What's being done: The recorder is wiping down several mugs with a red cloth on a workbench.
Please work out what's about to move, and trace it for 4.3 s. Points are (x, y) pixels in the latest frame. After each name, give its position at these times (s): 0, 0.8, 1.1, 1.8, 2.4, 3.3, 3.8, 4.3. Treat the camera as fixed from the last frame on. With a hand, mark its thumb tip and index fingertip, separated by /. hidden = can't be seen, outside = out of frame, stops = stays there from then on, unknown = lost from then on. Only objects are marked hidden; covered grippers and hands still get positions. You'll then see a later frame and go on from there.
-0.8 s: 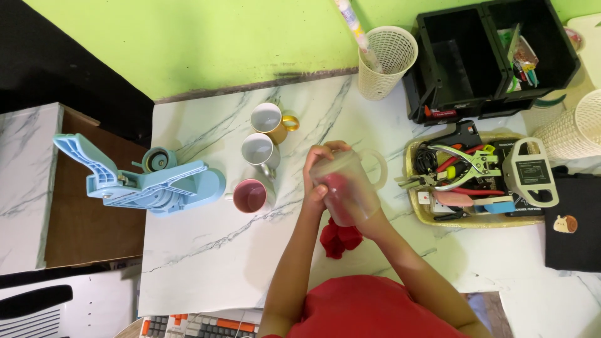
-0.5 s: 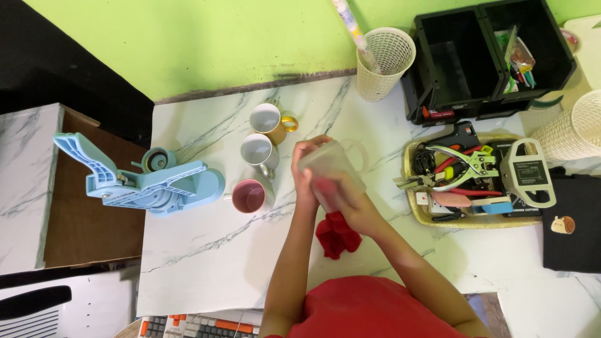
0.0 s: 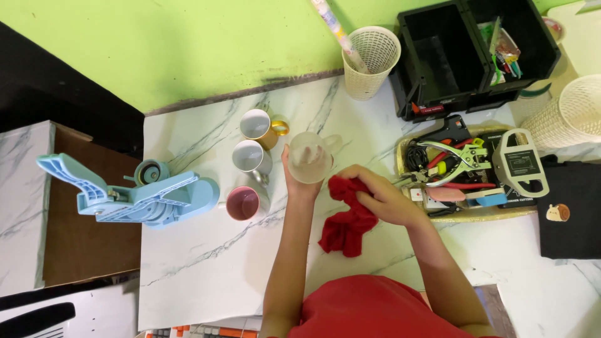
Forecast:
frosted translucent glass mug: (310, 158) (307, 163) (311, 165) (343, 180) (331, 173) (318, 166) (311, 140) (309, 125)
red cloth: (348, 218) (360, 195) (353, 183) (366, 197) (366, 179) (346, 205) stops
left hand: (285, 145)/(305, 140) (284, 152)/(302, 146) (281, 157)/(302, 146) (328, 175)/(321, 157) (323, 162)/(311, 154) (295, 153)/(314, 148) (286, 158)/(311, 158) (358, 197)/(335, 164)
right hand: (361, 196)/(341, 181) (348, 247)/(327, 230) (350, 202)/(352, 189) (343, 185)/(332, 162) (326, 190)/(314, 171) (357, 169)/(351, 148) (325, 151)/(333, 151) (324, 144)/(331, 141)

